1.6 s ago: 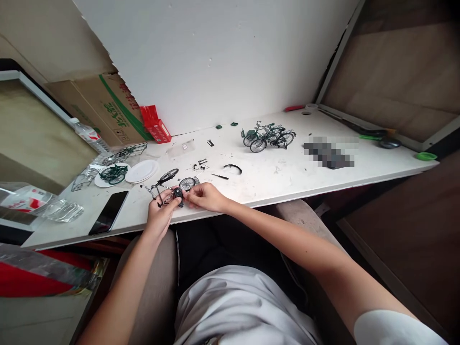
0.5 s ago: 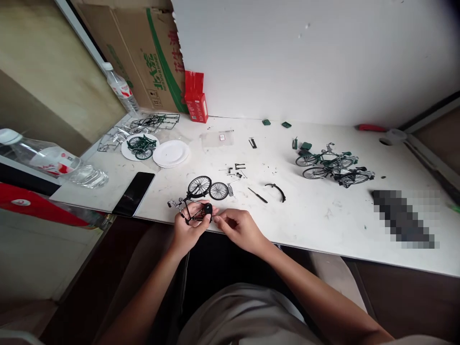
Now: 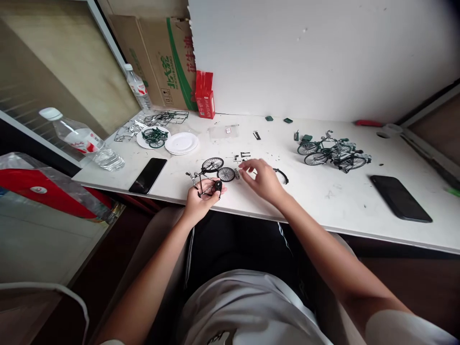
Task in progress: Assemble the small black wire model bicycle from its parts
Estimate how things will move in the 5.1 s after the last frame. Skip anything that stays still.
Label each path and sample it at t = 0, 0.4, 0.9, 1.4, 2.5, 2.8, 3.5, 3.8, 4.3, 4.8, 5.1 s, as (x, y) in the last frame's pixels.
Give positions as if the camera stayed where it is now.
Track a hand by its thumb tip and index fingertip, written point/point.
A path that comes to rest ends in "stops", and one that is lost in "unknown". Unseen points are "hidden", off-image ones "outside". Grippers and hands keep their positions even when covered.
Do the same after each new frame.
partly assembled black model bicycle: (208, 181) (211, 182) (213, 182) (212, 184) (225, 178) stops
left hand: (224, 191)/(219, 183) (226, 193)/(221, 183) (228, 195)/(222, 184) (228, 197)/(222, 184) (238, 190)/(232, 176) (238, 190)/(234, 178) (238, 191)/(235, 178) (238, 191)/(236, 178) (239, 190)/(238, 180) (238, 189)/(235, 177) (237, 189)/(235, 176)
right hand: (239, 171)/(238, 170) (239, 163)/(238, 164) (240, 162)/(239, 163) (237, 162)/(234, 162) (241, 183)/(239, 186) (237, 184)/(235, 188) (236, 186)/(234, 188) (236, 186)/(236, 189) stops

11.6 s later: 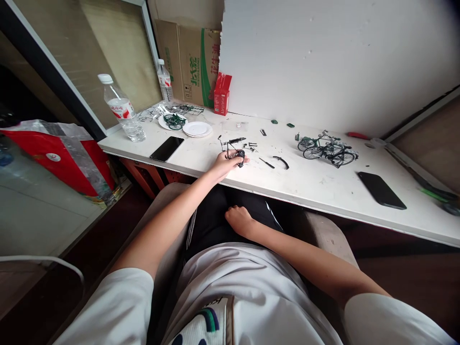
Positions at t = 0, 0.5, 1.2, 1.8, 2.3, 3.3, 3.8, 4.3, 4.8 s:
partly assembled black model bicycle: (234, 150) (234, 151) (238, 152) (240, 152) (240, 153) (242, 153) stops
left hand: (245, 158)/(243, 152) (245, 158)/(243, 153) (248, 161)/(246, 154) (250, 161)/(247, 155) (251, 161)/(247, 156) stops
right hand: (229, 216)/(228, 217) (236, 189)/(236, 193) (265, 156)/(264, 163) (275, 153)/(271, 165) (266, 156)/(264, 163) (261, 160)/(258, 164) (258, 163)/(257, 167) (257, 161)/(255, 166) (253, 161)/(252, 166)

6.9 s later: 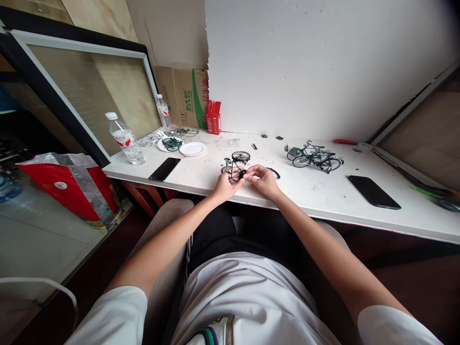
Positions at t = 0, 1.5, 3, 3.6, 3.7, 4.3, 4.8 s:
left hand: (247, 179)/(243, 168) (249, 182)/(245, 170) (254, 171)/(248, 163) (250, 167)/(247, 163) stops
right hand: (243, 176)/(247, 173) (245, 180)/(247, 174) (251, 169)/(256, 171) (247, 165)/(254, 168) (247, 166)/(253, 168) (249, 166)/(251, 166) (249, 166)/(250, 166)

